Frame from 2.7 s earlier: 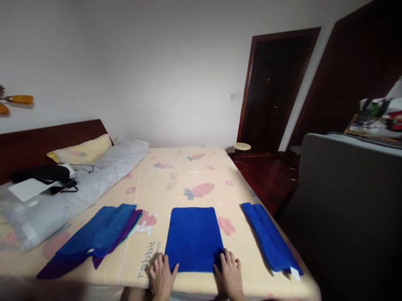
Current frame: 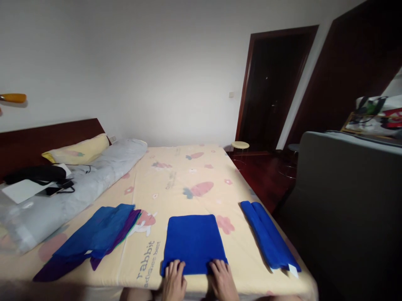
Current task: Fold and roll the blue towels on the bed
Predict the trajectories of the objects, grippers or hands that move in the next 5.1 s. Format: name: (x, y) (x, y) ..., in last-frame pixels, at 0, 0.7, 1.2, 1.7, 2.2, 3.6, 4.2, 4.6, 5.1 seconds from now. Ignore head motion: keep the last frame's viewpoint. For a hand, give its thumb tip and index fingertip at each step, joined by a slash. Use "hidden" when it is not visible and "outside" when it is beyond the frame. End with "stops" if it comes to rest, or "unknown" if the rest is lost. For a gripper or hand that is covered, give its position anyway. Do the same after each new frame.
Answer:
royal blue towel: (194, 245) (193, 236) (193, 236) (193, 234) (192, 252) (192, 252) (190, 250) (190, 244) (199, 262)
left hand: (179, 279)/(184, 264) (165, 247)/(167, 241) (169, 263)/(174, 249) (163, 255)/(171, 244) (161, 260)/(164, 252) (163, 256)/(164, 246) (168, 266)/(174, 247) (165, 262)/(173, 244) unknown
right hand: (214, 278)/(208, 265) (223, 247)/(219, 239) (218, 258)/(210, 246) (221, 251)/(213, 242) (224, 257)/(218, 245) (219, 245)/(217, 237) (220, 257)/(210, 242) (215, 241)/(212, 238) (202, 255)/(198, 245)

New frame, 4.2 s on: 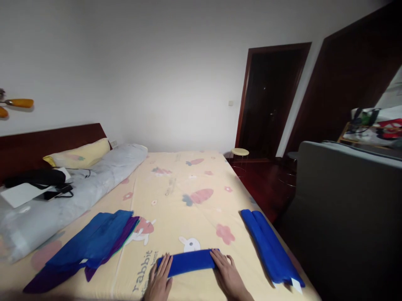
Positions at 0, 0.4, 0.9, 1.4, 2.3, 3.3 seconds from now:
royal blue towel: (189, 262) (189, 255) (199, 273) (209, 265) (270, 239) (269, 236)
pair of rolled blue towels: (269, 246) (269, 246) (269, 246) (269, 246) (269, 246) (259, 242)
right hand: (220, 270)/(210, 253) (215, 252)/(212, 249) (202, 266)/(198, 255) (217, 248)/(211, 240) (290, 272)/(283, 262) (268, 265)/(278, 248)

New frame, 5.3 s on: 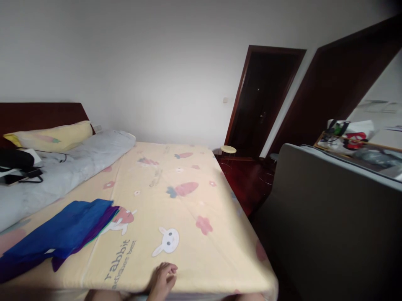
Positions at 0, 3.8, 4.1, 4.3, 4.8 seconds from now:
lighter blue towel: (58, 227) (80, 211) (134, 230) (174, 252) (189, 247)
left hand: (172, 279)/(177, 273) (65, 201)/(65, 205) (147, 205)/(147, 204) (178, 225)/(178, 227) (183, 253)/(182, 251)

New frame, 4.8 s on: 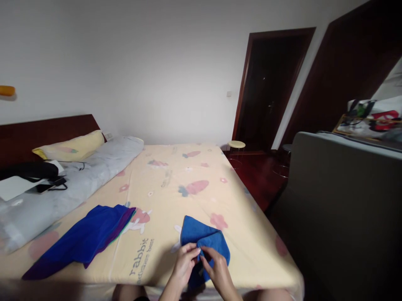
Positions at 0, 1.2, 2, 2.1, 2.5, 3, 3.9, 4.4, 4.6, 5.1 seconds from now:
lighter blue towel: (206, 243) (207, 244) (197, 226) (196, 233) (196, 239) stops
left hand: (201, 249)/(200, 247) (128, 215)/(126, 215) (136, 234)/(134, 241) (132, 245)/(132, 251) (124, 259)/(125, 262) (122, 263)/(123, 266) (144, 268)/(146, 252) (174, 259)/(178, 241) (192, 262)/(198, 246) (132, 270)/(132, 263)
right hand: (202, 256)/(199, 249) (283, 217)/(283, 218) unknown

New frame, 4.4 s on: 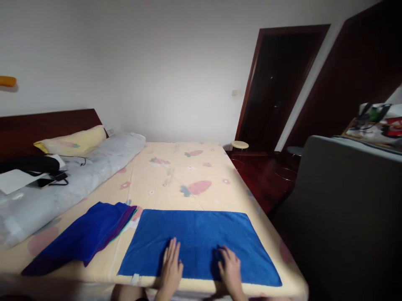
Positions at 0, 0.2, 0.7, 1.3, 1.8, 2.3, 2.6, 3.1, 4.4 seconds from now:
left hand: (175, 263)/(179, 243) (193, 266)/(200, 249) (131, 271)/(132, 264) (159, 249)/(160, 239) (170, 249)/(173, 235) (149, 238)/(149, 227) (164, 239)/(165, 227) (168, 224)/(168, 215) (150, 220)/(145, 213)
right hand: (222, 262)/(218, 251) (204, 265)/(194, 254) (264, 272)/(264, 272) (231, 254)/(227, 243) (218, 250)/(212, 237) (248, 244)/(250, 238) (231, 242)/(230, 233) (220, 225)/(220, 218) (238, 223)/(242, 215)

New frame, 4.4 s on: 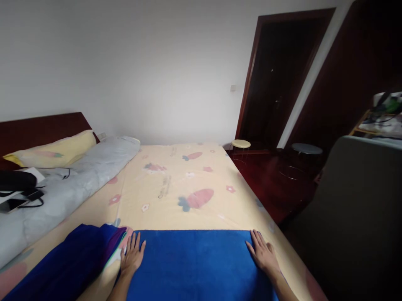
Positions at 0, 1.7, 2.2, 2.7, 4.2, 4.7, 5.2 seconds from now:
lighter blue towel: (196, 268) (196, 268) (199, 273) (197, 257) (187, 251) (188, 264) (188, 207)
left hand: (143, 243)/(138, 234) (203, 249)/(202, 234) (198, 233)/(200, 230) (190, 204)/(189, 206) (130, 218)/(128, 211) (144, 219)/(140, 217) (151, 206)/(149, 204)

